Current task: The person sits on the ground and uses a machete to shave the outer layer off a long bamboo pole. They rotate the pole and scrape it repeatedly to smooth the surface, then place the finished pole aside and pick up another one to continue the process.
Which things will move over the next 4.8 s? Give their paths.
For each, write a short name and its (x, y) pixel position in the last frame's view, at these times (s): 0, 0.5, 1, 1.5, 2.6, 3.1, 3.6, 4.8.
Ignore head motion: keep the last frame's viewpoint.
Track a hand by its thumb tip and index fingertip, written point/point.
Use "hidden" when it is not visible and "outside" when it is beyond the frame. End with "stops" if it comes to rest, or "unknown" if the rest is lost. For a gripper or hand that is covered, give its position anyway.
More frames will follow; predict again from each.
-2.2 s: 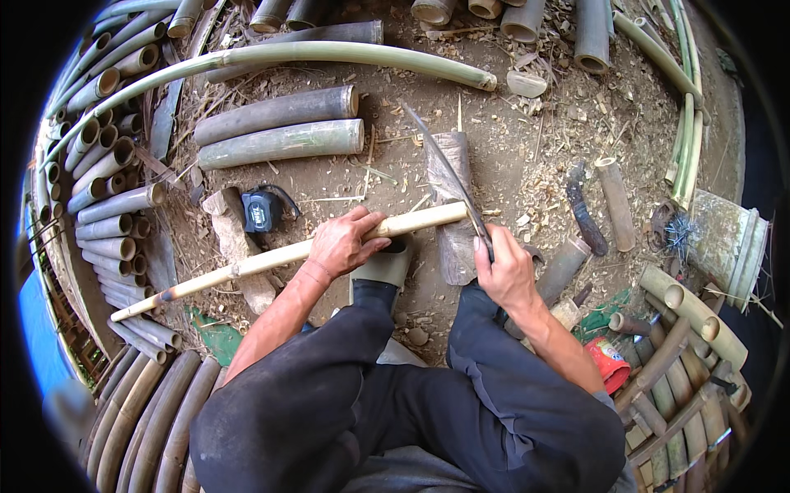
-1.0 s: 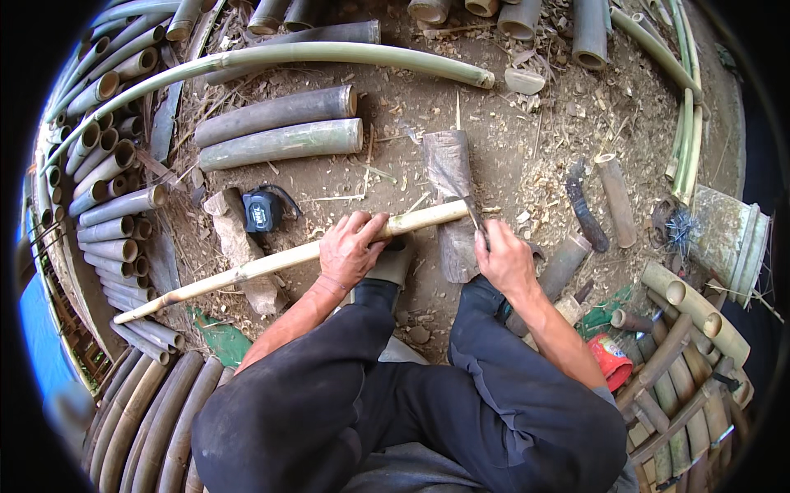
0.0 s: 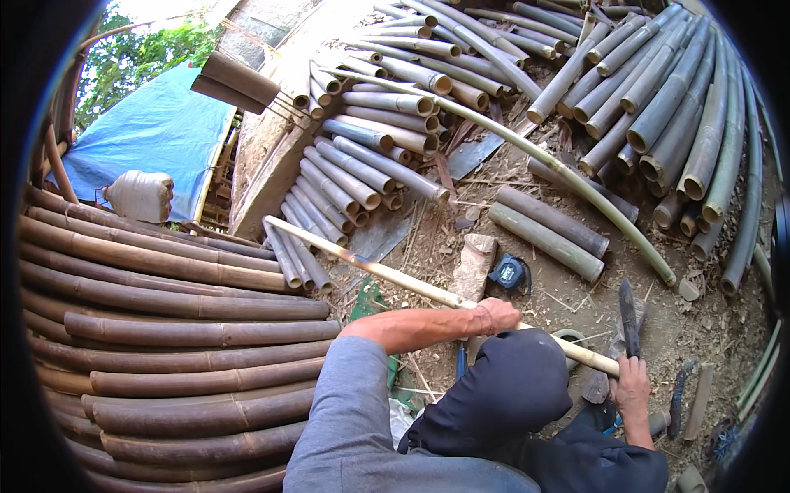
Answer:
pale yellow bamboo pole with a brown mark: (426, 288) (392, 224) (379, 234) (363, 248) stops
long greenish bamboo pole: (525, 145) (525, 145) (525, 145) (532, 171) (526, 172) (595, 85) outside (441, 253)
machete with a wrapped wooden handle: (630, 327) (634, 342) (633, 329) (632, 340) (632, 340) (632, 340) (632, 340) (631, 334)
left hand: (507, 329)/(503, 323) (487, 309)/(496, 293) (418, 282)/(418, 279) (544, 283)/(543, 255) (464, 127)/(462, 116) unknown
right hand: (610, 382)/(619, 361) (569, 376)/(577, 356) (638, 341)/(657, 312) (659, 288)/(668, 267) (680, 437)/(700, 421) unknown

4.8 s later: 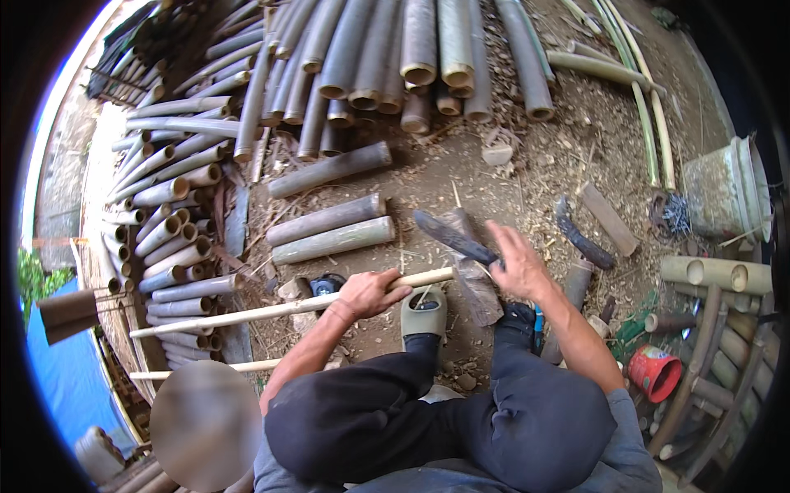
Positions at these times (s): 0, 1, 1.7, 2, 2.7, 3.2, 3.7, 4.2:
long greenish bamboo pole: (290, 308) (317, 298) (320, 282) (320, 289) (335, 291) stops
machete with a wrapped wooden handle: (467, 244) (481, 237) (499, 208) stops
dark curved knife: (578, 238) (578, 238) (574, 233) (572, 212) (481, 238) (481, 238) (495, 227) (484, 237)
left hand: (410, 291)/(394, 284) (437, 270)/(429, 262) (447, 235)/(435, 227) (446, 239)/(432, 235) (472, 250)/(441, 235) (470, 253)/(442, 234) (461, 239)/(440, 237) (473, 251)/(444, 232)
right hand: (494, 265)/(493, 223) (497, 272)/(504, 257) (580, 251)/(581, 230) (579, 232)/(572, 226) (479, 254)/(482, 253) (479, 253)/(483, 253) (491, 229)/(489, 242) (478, 249)/(486, 252)

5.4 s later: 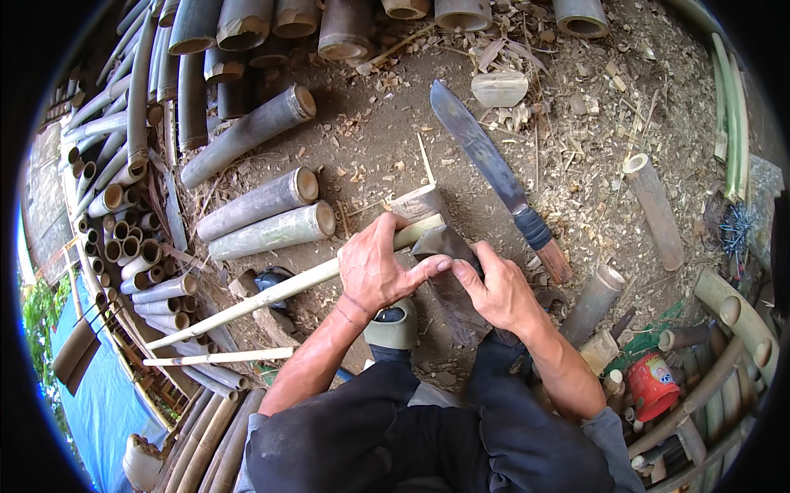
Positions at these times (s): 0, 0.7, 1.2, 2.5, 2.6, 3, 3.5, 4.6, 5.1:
dark curved knife: (467, 256) (501, 256) (472, 261) (460, 256) (460, 256) (462, 254) (478, 245) (490, 249) (458, 252)
left hand: (449, 264)/(403, 231) (435, 248)/(406, 231) (449, 269)/(415, 227) (438, 267)/(396, 219) (440, 264)/(396, 219) (447, 258)/(398, 220) (448, 234)/(394, 216) (418, 239)/(402, 220) (433, 265)/(392, 218)
right hand: (456, 262)/(473, 256) (492, 236)/(495, 258) (463, 269)/(484, 268) (447, 264)/(467, 257) (447, 263)/(466, 256) (450, 261)/(470, 257) (470, 224)/(483, 243) (475, 239)/(489, 252) (445, 259)/(467, 259)

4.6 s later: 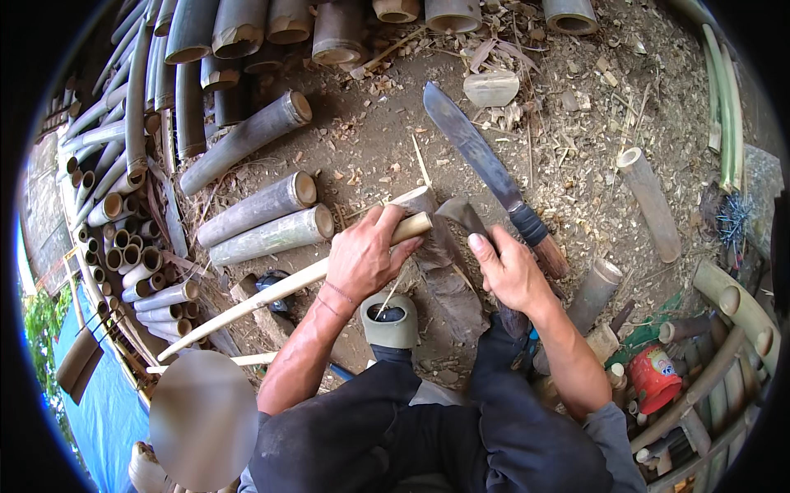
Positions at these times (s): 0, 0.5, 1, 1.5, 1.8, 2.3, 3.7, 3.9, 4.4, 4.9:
dark curved knife: (486, 246) (455, 250) (456, 249) (462, 246) (458, 248) (483, 238) (471, 256) (463, 258) (467, 257) (469, 256)
left hand: (415, 238)/(399, 220) (431, 264)/(390, 219) (432, 252)/(389, 219) (440, 254)/(391, 223) (438, 254)/(392, 223) (435, 231)/(399, 216) (421, 249)/(398, 230) (434, 266)/(403, 223) (445, 256)/(403, 228) (449, 262)/(404, 229)
right hand: (471, 237)/(486, 249) (443, 258)/(465, 257) (445, 257)/(467, 255) (454, 248)/(472, 255) (448, 256)/(472, 260) (469, 218)/(482, 252) (461, 254)/(481, 266) (452, 263)/(473, 266) (457, 261)/(478, 267) (461, 260)/(481, 267)

